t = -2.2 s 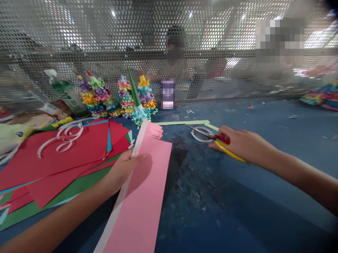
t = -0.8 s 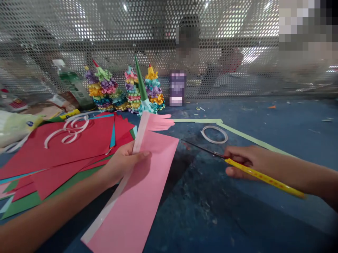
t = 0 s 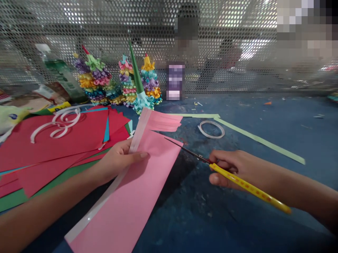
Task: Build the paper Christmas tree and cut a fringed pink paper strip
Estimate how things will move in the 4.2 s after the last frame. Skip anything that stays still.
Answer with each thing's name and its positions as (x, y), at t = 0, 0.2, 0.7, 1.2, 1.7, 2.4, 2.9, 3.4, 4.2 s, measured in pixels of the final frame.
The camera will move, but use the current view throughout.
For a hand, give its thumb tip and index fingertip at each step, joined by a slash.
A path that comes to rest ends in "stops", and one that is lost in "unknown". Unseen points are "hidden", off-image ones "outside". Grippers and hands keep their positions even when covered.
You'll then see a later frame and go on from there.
pink fringed paper strip: (132, 183) (132, 183) (131, 183) (130, 182) (124, 184) (121, 186) (126, 185) (129, 185) (129, 185)
scissors with yellow and red handles: (215, 166) (214, 166) (213, 164) (210, 162) (198, 158) (191, 155) (194, 156) (226, 170) (211, 164)
right hand: (206, 182)/(220, 175) (206, 182)/(219, 176) (205, 179)/(218, 172) (203, 176)/(220, 170) (190, 173)/(205, 167) (182, 169)/(198, 165) (188, 169)/(203, 166) (223, 183)/(235, 181) (202, 179)/(223, 176)

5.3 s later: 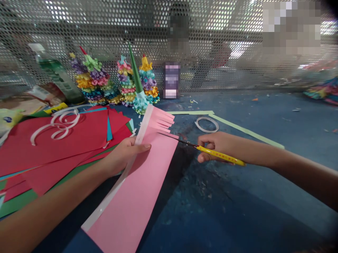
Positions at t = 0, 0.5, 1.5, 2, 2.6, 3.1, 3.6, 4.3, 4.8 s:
pink fringed paper strip: (136, 177) (134, 179) (140, 176) (146, 172) (143, 170) (141, 169) stops
scissors with yellow and red handles: (201, 148) (193, 148) (207, 151) (224, 159) (216, 153) (215, 153) (215, 152) (207, 149) (202, 150)
left hand: (154, 146)/(150, 149) (154, 149)/(152, 151) (156, 153)/(147, 157) (156, 146)/(155, 151) (155, 147)/(150, 154) (156, 147)/(150, 154) (155, 147)/(148, 154) (155, 148)/(151, 151) (156, 151)/(148, 156)
right hand: (194, 160)/(208, 155) (190, 162)/(202, 157) (203, 163)/(216, 161) (219, 168)/(230, 169) (212, 163)/(221, 162) (211, 162)/(223, 164) (209, 166)/(220, 161) (198, 160)/(215, 158) (197, 163)/(210, 159)

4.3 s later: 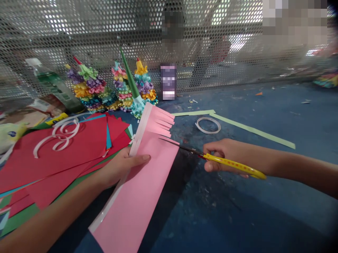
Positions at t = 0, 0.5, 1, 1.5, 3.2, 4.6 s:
pink fringed paper strip: (138, 177) (138, 178) (137, 179) (137, 180) (142, 183) (135, 186)
scissors with yellow and red handles: (208, 156) (202, 156) (198, 157) (197, 157) (217, 165) (194, 160)
right hand: (198, 169)/(218, 165) (197, 172)/(212, 166) (191, 171)/(207, 165) (191, 170)/(204, 164) (204, 178)/(223, 172) (191, 177)/(205, 169)

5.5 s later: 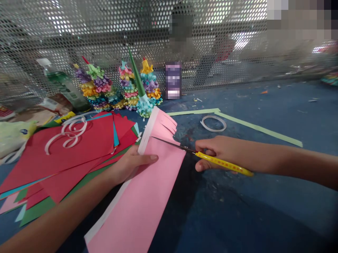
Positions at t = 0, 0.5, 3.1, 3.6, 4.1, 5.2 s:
pink fringed paper strip: (142, 181) (147, 186) (169, 178) (167, 176) (164, 177) (157, 181)
scissors with yellow and red handles: (199, 154) (229, 161) (251, 172) (249, 172) (242, 169) (220, 165)
left hand: (160, 158)/(161, 158) (161, 158)/(158, 160) (175, 161)/(176, 162) (173, 162)/(166, 172) (172, 159)/(167, 164) (172, 156)/(165, 160)
right hand: (195, 165)/(210, 160) (227, 177)/(233, 168) (242, 188)/(252, 178) (243, 191)/(252, 181) (235, 187)/(249, 175) (213, 181)/(224, 171)

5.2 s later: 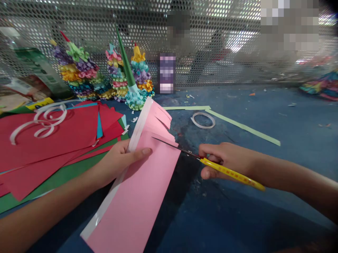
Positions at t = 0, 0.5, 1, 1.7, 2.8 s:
pink fringed paper strip: (137, 176) (135, 181) (136, 184) (128, 185) (143, 129)
scissors with yellow and red handles: (204, 160) (198, 159) (195, 160) (232, 162) (185, 80)
left hand: (156, 149)/(149, 154) (156, 153)/(145, 157) (156, 157)/(150, 160) (155, 154)/(151, 158) (157, 114)/(160, 109)
right hand: (196, 176)/(208, 166) (193, 176)/(206, 166) (189, 178)/(204, 167) (224, 172)/(242, 166) (187, 98)/(189, 82)

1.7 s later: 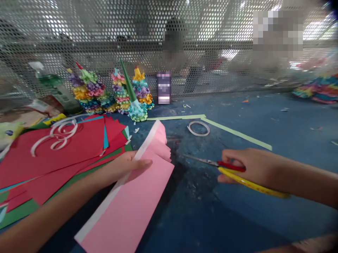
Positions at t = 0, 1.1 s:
pink fringed paper strip: (132, 190) (144, 139)
scissors with yellow and red handles: (223, 167) (178, 97)
left hand: (154, 162)/(152, 166) (157, 125)/(159, 120)
right hand: (216, 177)/(232, 171) (182, 111)/(182, 98)

